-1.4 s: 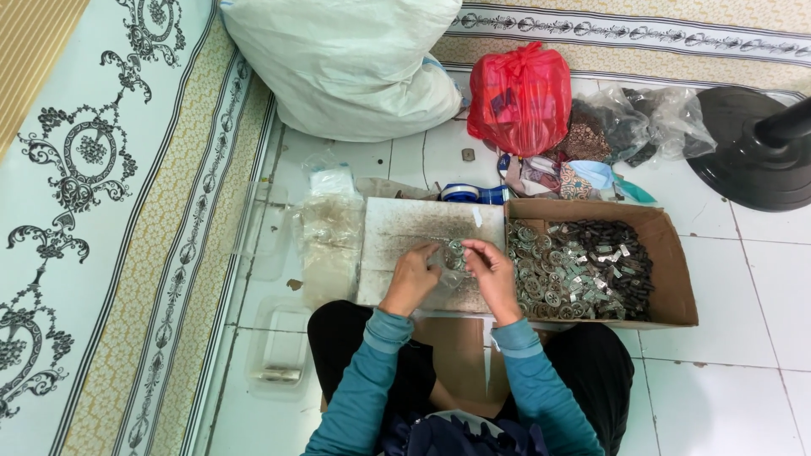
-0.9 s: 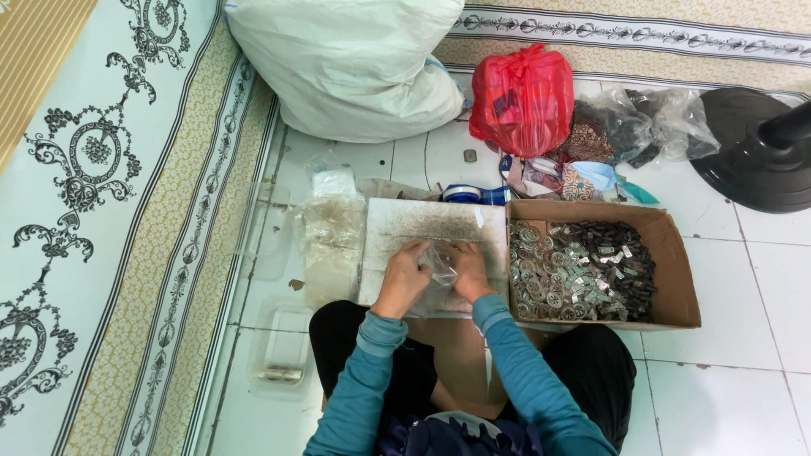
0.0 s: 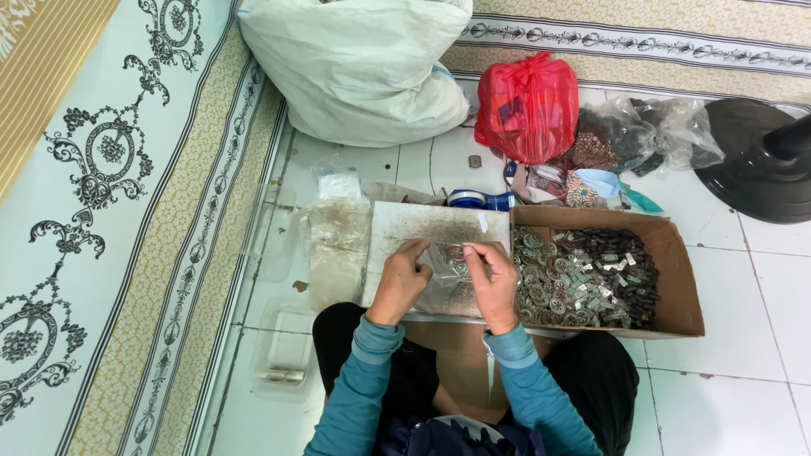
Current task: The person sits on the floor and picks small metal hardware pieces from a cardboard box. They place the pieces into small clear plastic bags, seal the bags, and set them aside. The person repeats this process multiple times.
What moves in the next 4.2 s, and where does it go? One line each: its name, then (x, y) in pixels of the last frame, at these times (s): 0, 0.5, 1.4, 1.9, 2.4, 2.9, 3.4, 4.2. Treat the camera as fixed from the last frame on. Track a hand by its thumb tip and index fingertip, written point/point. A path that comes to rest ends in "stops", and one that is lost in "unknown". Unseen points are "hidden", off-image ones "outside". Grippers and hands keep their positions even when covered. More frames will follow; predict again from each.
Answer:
small clear plastic bag: (444, 266) (443, 261) (440, 291) (442, 274) (440, 262) (429, 263) (437, 257) (434, 265)
left hand: (426, 264)/(428, 241) (428, 262)/(430, 234) (433, 277)/(438, 257) (430, 268)/(434, 246) (428, 264)/(430, 241) (409, 269)/(416, 232) (419, 262)/(421, 236) (416, 265)/(430, 251)
right hand: (470, 247)/(464, 241) (481, 246)/(476, 237) (477, 265)/(481, 258) (458, 262)/(456, 254) (460, 246)/(457, 238) (421, 275)/(425, 257) (457, 251)/(460, 242) (461, 264)/(462, 250)

